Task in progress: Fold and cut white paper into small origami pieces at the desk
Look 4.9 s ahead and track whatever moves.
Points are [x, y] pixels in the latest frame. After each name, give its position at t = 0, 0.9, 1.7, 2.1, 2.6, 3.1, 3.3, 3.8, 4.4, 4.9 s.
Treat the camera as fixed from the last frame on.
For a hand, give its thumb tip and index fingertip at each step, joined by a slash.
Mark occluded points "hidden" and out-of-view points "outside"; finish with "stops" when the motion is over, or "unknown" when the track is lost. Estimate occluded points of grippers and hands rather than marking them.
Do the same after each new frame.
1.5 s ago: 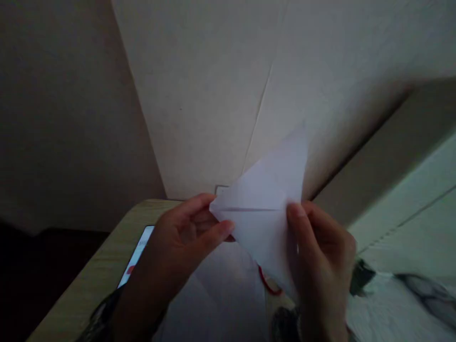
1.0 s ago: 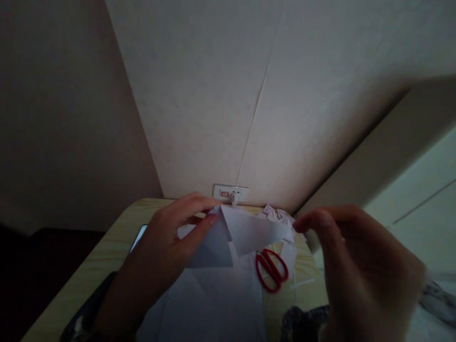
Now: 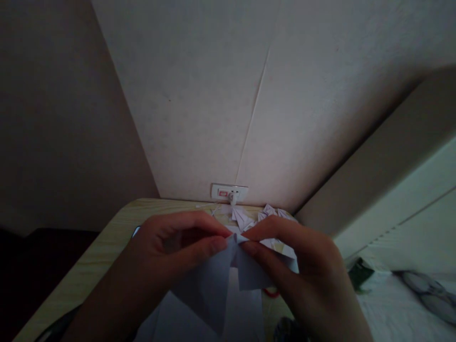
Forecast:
white paper folded into a triangle: [224, 270] [227, 275] [235, 273] [238, 272] [225, 242] [226, 262] [235, 266] [241, 280] [235, 271] [232, 271]
left hand: [233, 239]/[235, 242] [237, 240]/[236, 256] [237, 234]/[240, 252] [243, 234]/[246, 250] [229, 225]/[231, 229] [241, 235]/[239, 238] [239, 237]/[236, 240] [246, 247]/[234, 251] [240, 240]/[238, 239] [238, 241]/[229, 243]
right hand: [241, 239]/[239, 253] [241, 238]/[244, 254] [245, 237]/[250, 255] [249, 233]/[255, 247] [238, 213]/[239, 227] [243, 219]/[242, 236] [243, 225]/[247, 245] [252, 255]/[268, 263] [250, 233]/[261, 259] [252, 237]/[261, 263]

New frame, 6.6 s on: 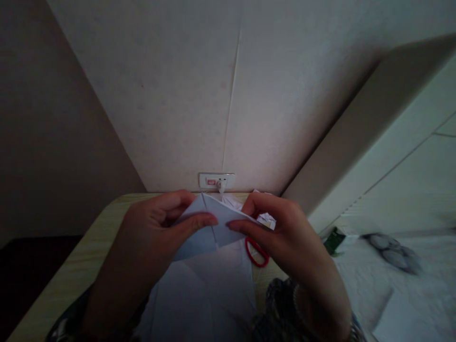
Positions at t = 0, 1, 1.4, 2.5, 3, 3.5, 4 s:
white paper folded into a triangle: [212, 225] [214, 239] [213, 240] [218, 247] [213, 246] [211, 255] [213, 255]
left hand: [217, 216]/[212, 217] [220, 218]/[213, 229] [221, 219]/[214, 230] [220, 218]/[218, 232] [208, 203]/[219, 216] [215, 213]/[220, 220] [216, 211]/[221, 216]
right hand: [225, 222]/[246, 231] [227, 214]/[231, 227] [228, 210]/[227, 220] [217, 212]/[223, 221] [227, 208]/[231, 219] [222, 212]/[229, 223] [222, 213]/[229, 225]

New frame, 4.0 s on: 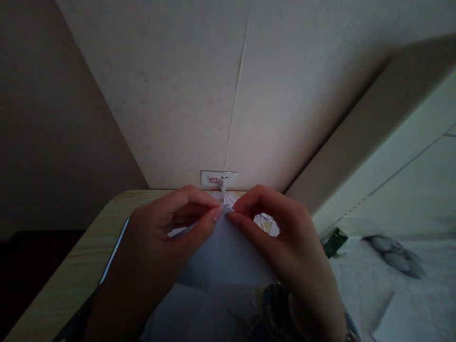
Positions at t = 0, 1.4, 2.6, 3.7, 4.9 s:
white paper folded into a triangle: [217, 255] [215, 253] [218, 246] [217, 229] [224, 187]
left hand: [220, 210]/[226, 215] [213, 216]/[221, 225] [218, 221]/[221, 225] [219, 214]/[219, 210] [204, 199]/[184, 182]
right hand: [227, 212]/[233, 224] [226, 216]/[228, 227] [224, 212]/[236, 229] [221, 213]/[239, 231] [237, 200]/[245, 210]

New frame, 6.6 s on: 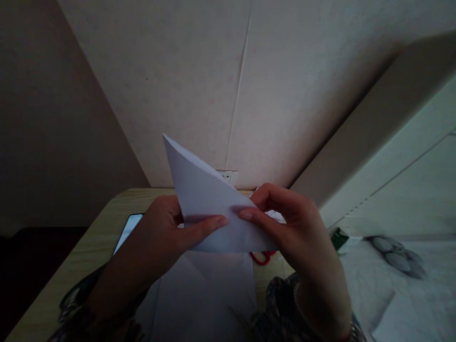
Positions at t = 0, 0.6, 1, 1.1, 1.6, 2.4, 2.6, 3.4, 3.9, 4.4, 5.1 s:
white paper folded into a triangle: [210, 207] [243, 196] [226, 185] [222, 187] [228, 190] [216, 195] [216, 194] [213, 201] [214, 201] [215, 201] [217, 202]
left hand: [229, 215]/[224, 212] [236, 203]/[235, 200] [219, 191]/[215, 190] [217, 189]/[213, 190] [220, 188]/[224, 195] [218, 191]/[214, 191] [218, 190]/[213, 191] [213, 198]/[204, 196] [213, 199]/[208, 197] [214, 197]/[207, 196] [215, 200]/[209, 199]
right hand: [234, 207]/[249, 223] [250, 193]/[259, 211] [229, 187]/[238, 197] [225, 188]/[235, 199] [234, 193]/[248, 205] [227, 194]/[233, 203] [227, 193]/[232, 204] [229, 204]/[230, 211] stops

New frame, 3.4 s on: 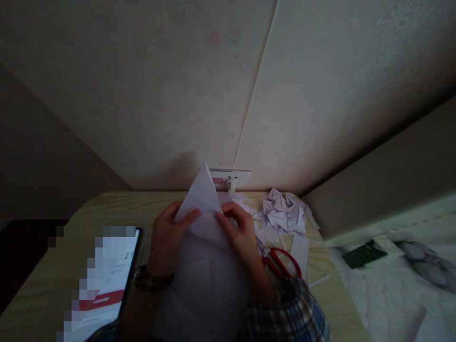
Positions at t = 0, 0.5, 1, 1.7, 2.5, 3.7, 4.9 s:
white paper folded into a triangle: [203, 209] [204, 208] [205, 209] [207, 210] [213, 214] [208, 210] [218, 207]
right hand: [217, 212]/[218, 219] [215, 213]/[218, 219] [215, 214]/[218, 219] [217, 213]/[221, 219] [226, 207]/[226, 217] [220, 209]/[223, 219] [231, 206]/[232, 218]

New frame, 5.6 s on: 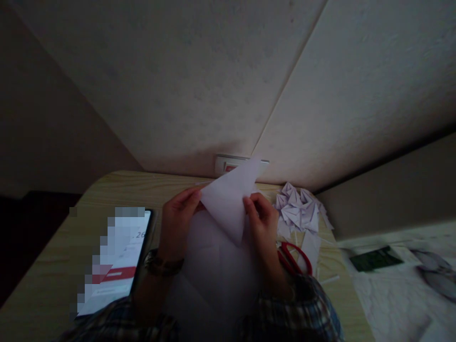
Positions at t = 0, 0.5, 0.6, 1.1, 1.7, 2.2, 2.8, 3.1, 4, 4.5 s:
white paper folded into a triangle: [232, 198] [227, 204] [225, 204] [225, 204] [221, 218] [220, 227] [217, 232] [216, 235] [213, 245] [213, 247]
left hand: [207, 189]/[208, 192] [206, 193]/[206, 195] [204, 194]/[205, 197] [203, 193]/[206, 198] [215, 196]/[215, 199] [219, 202]/[217, 200] [218, 200]/[215, 196] [212, 194]/[207, 194] [200, 188]/[197, 190] [196, 189]/[190, 183]
right hand: [245, 197]/[244, 209] [239, 200]/[242, 215] [238, 201]/[241, 215] [238, 201]/[241, 214] [232, 206]/[236, 220] [231, 211]/[238, 225] [226, 215]/[235, 229] [225, 218]/[234, 231] [220, 224]/[231, 236] [218, 225]/[230, 236]

